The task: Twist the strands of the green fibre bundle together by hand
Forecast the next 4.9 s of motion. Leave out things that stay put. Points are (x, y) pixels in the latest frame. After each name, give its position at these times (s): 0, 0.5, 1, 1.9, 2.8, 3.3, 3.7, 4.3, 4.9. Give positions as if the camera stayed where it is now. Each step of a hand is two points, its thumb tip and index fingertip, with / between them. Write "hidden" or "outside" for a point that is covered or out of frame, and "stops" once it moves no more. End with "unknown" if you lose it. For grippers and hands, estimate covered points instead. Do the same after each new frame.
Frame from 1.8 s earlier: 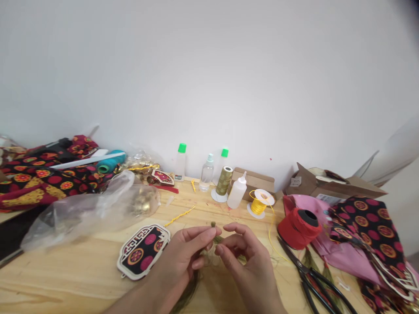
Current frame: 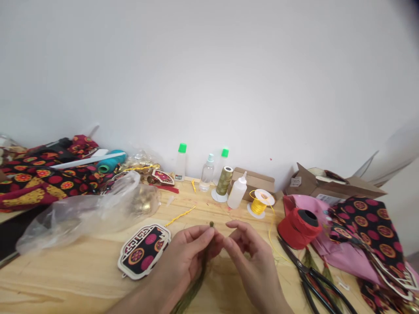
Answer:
green fibre tassel with bound tip: (202, 266) (205, 283) (211, 270) (161, 249) (167, 263) (148, 282) (156, 257) (191, 218) (216, 252)
left hand: (217, 231)/(222, 237) (230, 253)/(228, 276) (226, 240)/(233, 246) (162, 199)/(153, 191) (186, 210)/(184, 218) (202, 245)/(195, 256) (193, 209)/(194, 217) (198, 215)/(198, 227) (227, 254)/(223, 270)
right hand: (223, 240)/(224, 226) (225, 247)/(222, 252) (236, 233)/(225, 219) outside (248, 250)/(246, 239) (262, 234)/(258, 235) (198, 274)/(201, 253) (241, 260)/(243, 263) (237, 255)/(237, 249)

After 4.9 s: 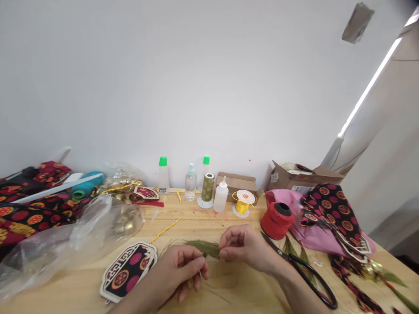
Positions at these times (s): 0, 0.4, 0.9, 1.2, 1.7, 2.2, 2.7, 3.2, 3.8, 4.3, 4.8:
green fibre tassel with bound tip: (200, 260) (162, 291) (183, 265) (194, 279) (190, 280) (192, 278) (193, 277) (192, 278) (167, 274) (146, 259) (162, 268)
left hand: (210, 259)/(208, 275) (198, 253)/(194, 268) (198, 237)/(202, 244) (210, 249)/(208, 265) (209, 250)/(203, 268) (209, 253)/(204, 276) (209, 254)/(204, 274) (208, 254)/(200, 279) (180, 236)/(176, 251) (141, 214)/(131, 216) (178, 227)/(179, 237)
right hand: (219, 258)/(220, 253) (233, 251)/(231, 246) (220, 287)/(220, 282) (212, 264)/(211, 263) (211, 258)/(209, 260) (215, 256)/(213, 261) (211, 255)/(211, 256) (209, 255)/(212, 263) (216, 252)/(217, 257) (217, 285)/(217, 292) (235, 259)/(232, 268)

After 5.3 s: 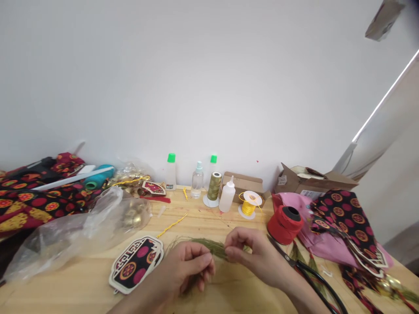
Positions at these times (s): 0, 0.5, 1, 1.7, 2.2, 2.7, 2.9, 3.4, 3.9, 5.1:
green fibre tassel with bound tip: (192, 281) (190, 266) (190, 266) (208, 272) (211, 266) (208, 269) (198, 279) (197, 279) (163, 261) (190, 285)
left hand: (216, 256)/(213, 271) (202, 241)/(202, 255) (202, 244)/(201, 256) (220, 252)/(218, 267) (218, 256)/(216, 272) (217, 258)/(216, 274) (216, 254)/(215, 268) (216, 253)/(210, 278) (168, 229)/(157, 239) (213, 261)/(214, 277)
right hand: (227, 250)/(227, 254) (229, 244)/(224, 241) (221, 253)/(221, 258) (222, 267)/(225, 276) (221, 261)/(221, 267) (226, 253)/(226, 259) (224, 251)/(222, 258) (220, 250)/(219, 261) (231, 257)/(229, 260) (224, 249)/(228, 249)

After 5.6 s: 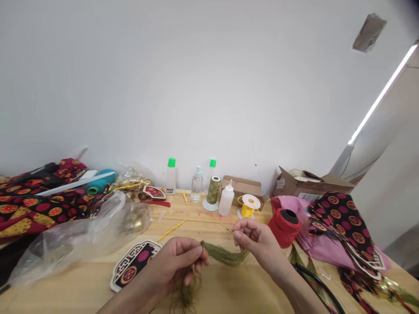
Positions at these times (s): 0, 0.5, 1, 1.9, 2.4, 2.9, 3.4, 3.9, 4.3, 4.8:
green fibre tassel with bound tip: (189, 281) (190, 278) (188, 281) (184, 273) (180, 289) (176, 263) (222, 283) (212, 267) (207, 273) (210, 271)
left hand: (205, 249)/(207, 262) (203, 247)/(206, 261) (203, 247)/(207, 263) (197, 237)/(199, 250) (196, 268)/(196, 282) (195, 231)/(199, 236) (224, 291)/(231, 307) (218, 260)/(220, 280) (217, 259)/(219, 279) (219, 263)/(221, 282)
right hand: (233, 232)/(234, 234) (237, 223)/(237, 237) (224, 241)/(230, 254) (226, 268)/(226, 275) (241, 303)/(237, 302) (232, 290)/(231, 292) (228, 278)/(229, 284) (230, 237)/(231, 246) (220, 252)/(215, 249) (220, 249)/(221, 253)

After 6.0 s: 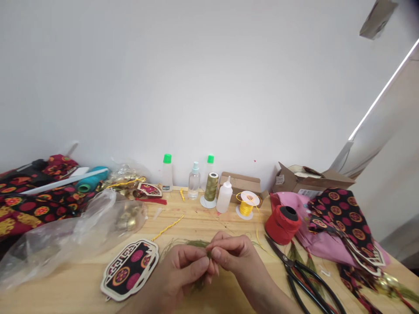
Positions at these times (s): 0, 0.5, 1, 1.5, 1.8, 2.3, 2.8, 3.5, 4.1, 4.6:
green fibre tassel with bound tip: (202, 277) (197, 263) (198, 265) (199, 269) (200, 270) (201, 274) (202, 273) (196, 279) (192, 283) (196, 276)
left hand: (212, 259)/(214, 276) (202, 238)/(209, 239) (206, 240)/(214, 232) (207, 244)/(217, 240) (209, 246)/(218, 243) (212, 252)/(218, 256) (210, 249)/(213, 262) (210, 251)/(208, 274) (210, 251)/(206, 275) (210, 250)/(211, 271)
right hand: (212, 251)/(212, 270) (214, 241)/(211, 251) (207, 243)/(203, 254) (206, 249)/(202, 260) (207, 253)/(204, 261) (205, 258)/(212, 273) (205, 259)/(215, 260) (209, 249)/(212, 257) (206, 247)/(202, 260) (213, 242)/(203, 242)

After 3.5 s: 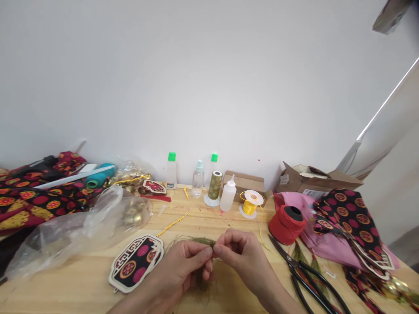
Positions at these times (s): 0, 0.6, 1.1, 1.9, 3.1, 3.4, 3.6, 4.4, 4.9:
green fibre tassel with bound tip: (201, 275) (197, 278) (200, 272) (130, 235) (177, 285) (158, 277) (166, 279) (163, 269) (164, 270)
left hand: (214, 248)/(212, 270) (214, 248)/(211, 272) (215, 247)/(216, 267) (121, 195)/(112, 192) (205, 269)/(200, 285) (196, 242)/(197, 255) (198, 246)/(200, 260) (192, 230)/(198, 240) (195, 233)/(198, 242)
right hand: (213, 245)/(216, 254) (211, 244)/(207, 256) (217, 239)/(207, 239) (203, 279)/(196, 282) (255, 266)/(248, 257) (244, 269)/(241, 265) (224, 263)/(224, 265) (222, 265)/(213, 266) (227, 269)/(225, 273)

